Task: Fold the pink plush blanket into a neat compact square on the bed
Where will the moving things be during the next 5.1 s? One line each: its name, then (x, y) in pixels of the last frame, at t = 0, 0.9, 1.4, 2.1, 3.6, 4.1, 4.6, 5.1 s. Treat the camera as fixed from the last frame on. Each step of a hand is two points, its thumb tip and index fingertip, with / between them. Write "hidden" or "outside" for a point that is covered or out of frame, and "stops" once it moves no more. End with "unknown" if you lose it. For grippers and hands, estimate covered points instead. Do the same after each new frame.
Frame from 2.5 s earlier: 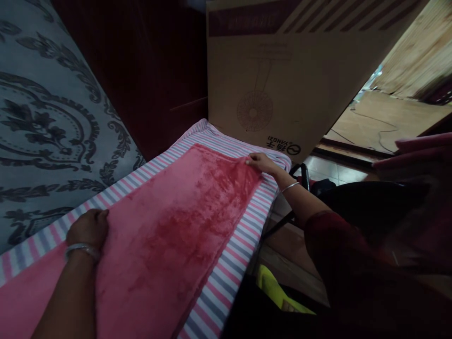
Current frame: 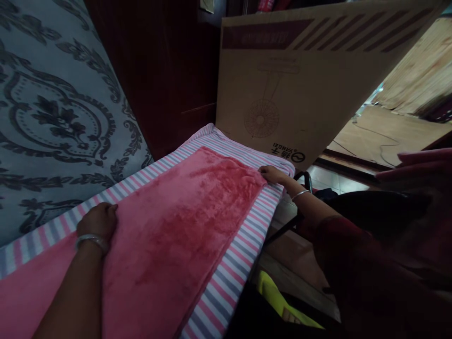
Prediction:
pink plush blanket: (162, 243) (157, 239) (186, 225) (203, 209) (137, 251) (117, 272) (120, 272) (124, 307)
left hand: (114, 207)/(113, 212) (113, 203)/(111, 213) (193, 158)/(187, 164) (196, 146)/(193, 149) (236, 229)/(232, 221) (237, 217)/(240, 214) (232, 213)/(234, 214) (228, 256)/(225, 246)
right hand: (259, 177)/(258, 179) (255, 176)/(251, 173) stops

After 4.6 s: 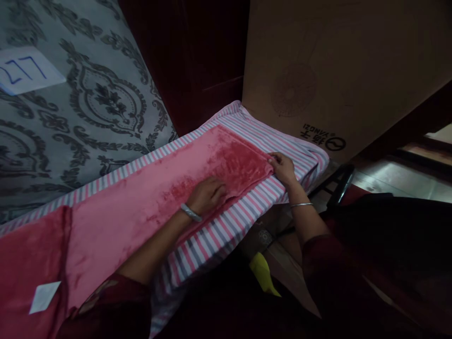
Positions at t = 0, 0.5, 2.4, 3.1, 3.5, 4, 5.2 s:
pink plush blanket: (138, 209) (132, 226) (131, 227) (135, 222) (133, 218) (150, 195) (155, 197)
left hand: (224, 190)/(228, 191) (210, 222)/(211, 215) (200, 218)/(203, 199) (203, 219)/(207, 201) (203, 218)/(207, 201) (213, 208)/(217, 207) (209, 211)/(218, 206)

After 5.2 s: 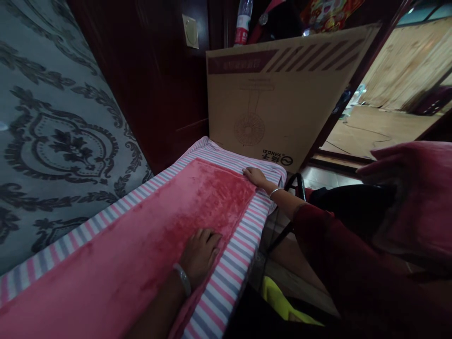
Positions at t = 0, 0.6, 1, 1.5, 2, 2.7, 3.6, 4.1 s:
pink plush blanket: (141, 254) (143, 254) (145, 252) (145, 254) (146, 253) (144, 255) (135, 250) (192, 224)
left hand: (215, 247)/(222, 239) (216, 247)/(223, 238) (216, 247)/(223, 238) (216, 247)/(224, 238) (216, 247)/(223, 238) (216, 247)/(224, 239) (223, 201)/(223, 189) (205, 170)/(202, 164)
right hand: (243, 170)/(243, 175) (239, 174)/(239, 177) (242, 175)/(241, 177) (244, 177)/(245, 179) (248, 178)/(248, 179) (253, 181)/(247, 179) (237, 191)/(240, 178) (237, 193)/(241, 178)

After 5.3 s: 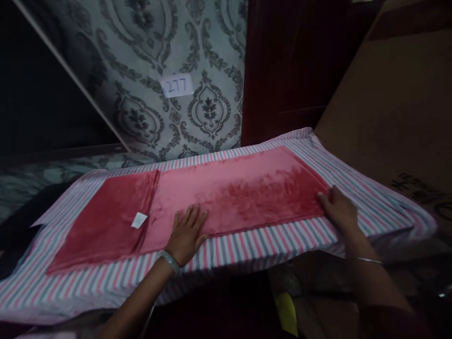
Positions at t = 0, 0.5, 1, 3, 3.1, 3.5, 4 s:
pink plush blanket: (205, 196) (194, 198) (189, 198) (173, 207) (173, 207) (171, 210) hidden
left hand: (204, 233)/(206, 213) (203, 238)/(203, 217) (200, 236)/(202, 219) (181, 172)/(175, 164) (181, 172)/(175, 164) (181, 186)/(172, 174) unknown
right hand: (318, 192)/(331, 189) (336, 184)/(337, 195) (325, 187)/(316, 189) (183, 238)/(169, 226) (182, 239)/(169, 227) (176, 246)/(167, 233) (195, 266)/(185, 259)

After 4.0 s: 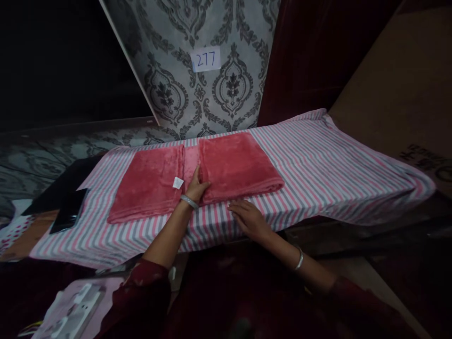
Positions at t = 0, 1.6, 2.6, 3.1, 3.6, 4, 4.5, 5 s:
pink plush blanket: hidden (199, 179) (220, 178) (223, 178) (211, 173) (201, 181) (203, 184) (203, 184)
right hand: (234, 213)/(224, 208) (256, 193)/(255, 191) (265, 186)/(261, 185) (281, 175)/(279, 184) (298, 187)/(295, 187) (242, 151)/(242, 141) (235, 149)/(237, 143) (236, 149)/(237, 143)

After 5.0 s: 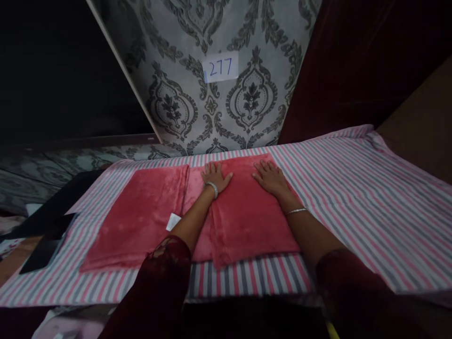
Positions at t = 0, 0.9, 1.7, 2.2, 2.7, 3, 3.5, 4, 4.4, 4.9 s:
pink plush blanket: (208, 215) (210, 210) (196, 210) (191, 210) stops
left hand: (232, 174)/(219, 164) (214, 165)/(210, 158) (223, 220)/(211, 196) (215, 218)/(210, 195) (248, 222)/(234, 198) (248, 222)/(232, 198) (237, 208)/(227, 190) (231, 198)/(222, 183) stops
right hand: (253, 174)/(254, 165) (254, 173)/(255, 164) (267, 189)/(267, 179) (269, 203)/(272, 190) (269, 204)/(272, 191) (269, 204)/(272, 191) (267, 203)/(271, 189) (268, 188)/(271, 176) (258, 173)/(262, 163) (256, 175)/(260, 167)

